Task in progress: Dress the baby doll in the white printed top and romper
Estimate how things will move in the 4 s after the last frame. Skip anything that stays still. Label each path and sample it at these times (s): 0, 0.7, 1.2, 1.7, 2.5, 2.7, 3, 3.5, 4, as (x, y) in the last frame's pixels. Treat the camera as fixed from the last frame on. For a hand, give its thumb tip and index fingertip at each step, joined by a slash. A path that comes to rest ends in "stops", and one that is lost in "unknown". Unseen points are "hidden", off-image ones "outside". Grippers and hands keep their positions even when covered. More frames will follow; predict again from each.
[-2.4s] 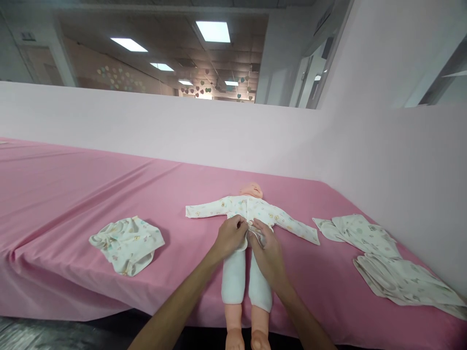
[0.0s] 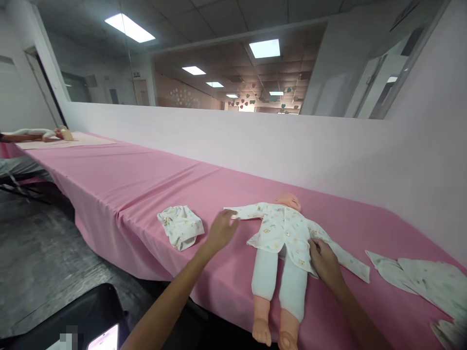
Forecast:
white printed baby pants: (181, 227) (192, 229) (228, 239) (249, 258) (286, 250) (268, 248) (285, 240) (314, 298) (312, 290)
white printed baby top: (283, 229) (286, 230) (298, 227) stops
left hand: (236, 216)/(237, 213) (186, 205)/(184, 207) (232, 213)/(220, 220) (243, 219)/(242, 220) (262, 225)/(271, 218) (236, 181)/(238, 188) (263, 160)/(260, 162) (317, 266)/(336, 246) (277, 192)/(277, 214)
right hand: (310, 240)/(305, 242) (312, 239)/(308, 240) (249, 257)/(250, 227) (273, 241)/(267, 234) (328, 195)/(311, 192) (360, 188)/(346, 194) (417, 198)/(395, 201) (368, 207)/(345, 201) (411, 204)/(392, 202)

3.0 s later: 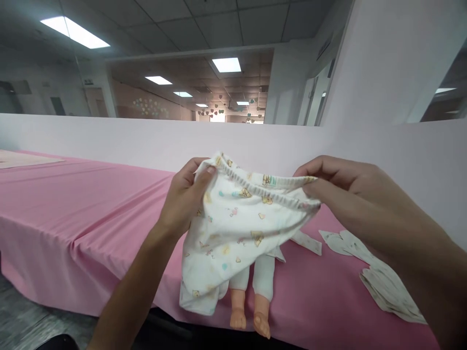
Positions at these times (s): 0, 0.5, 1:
white printed baby pants: (232, 226) (259, 266) (248, 255)
left hand: (215, 167)/(215, 169) (259, 241)/(273, 224) (221, 190)/(227, 207)
right hand: (303, 183)/(295, 186) (287, 193)/(277, 191) (298, 187)/(293, 187)

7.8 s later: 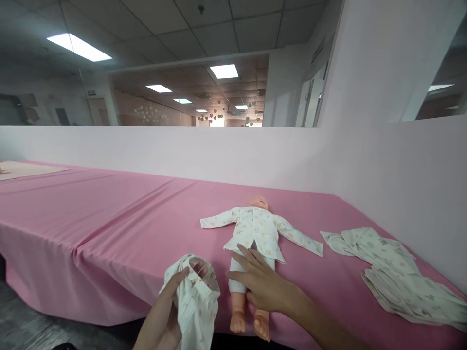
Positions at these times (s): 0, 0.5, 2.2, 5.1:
white printed baby pants: (196, 303) (210, 327) (234, 307) (247, 288)
left hand: (198, 271)/(201, 263) (213, 299)/(219, 283) (225, 294)/(235, 271) unknown
right hand: (256, 292)/(228, 279) (239, 284)/(225, 269) unknown

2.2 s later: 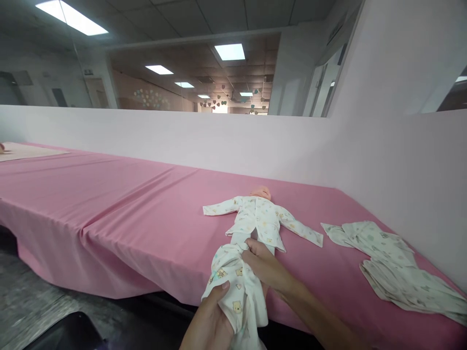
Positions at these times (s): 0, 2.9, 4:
white printed baby pants: (238, 290) (250, 273) (257, 277)

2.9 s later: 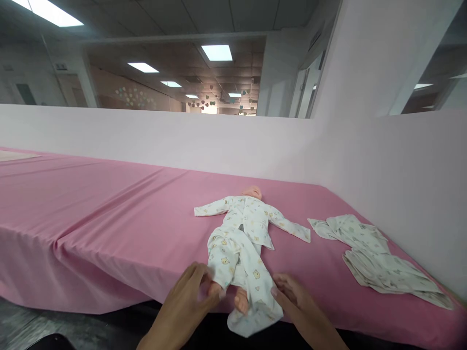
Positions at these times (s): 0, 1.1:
right hand: (272, 282)/(270, 281) (264, 253)/(262, 258)

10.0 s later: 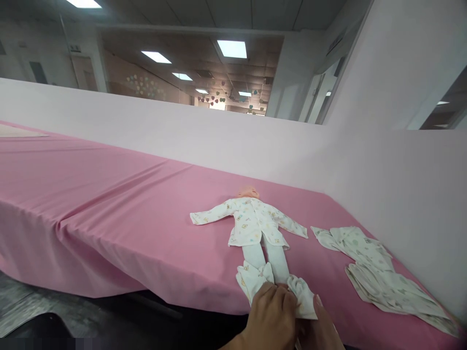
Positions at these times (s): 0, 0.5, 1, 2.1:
white printed baby pants: (274, 286) (285, 285) (281, 284) (270, 276)
left hand: (287, 300)/(294, 308) (280, 290)/(284, 276) (280, 301)/(282, 279) (239, 242)/(246, 235)

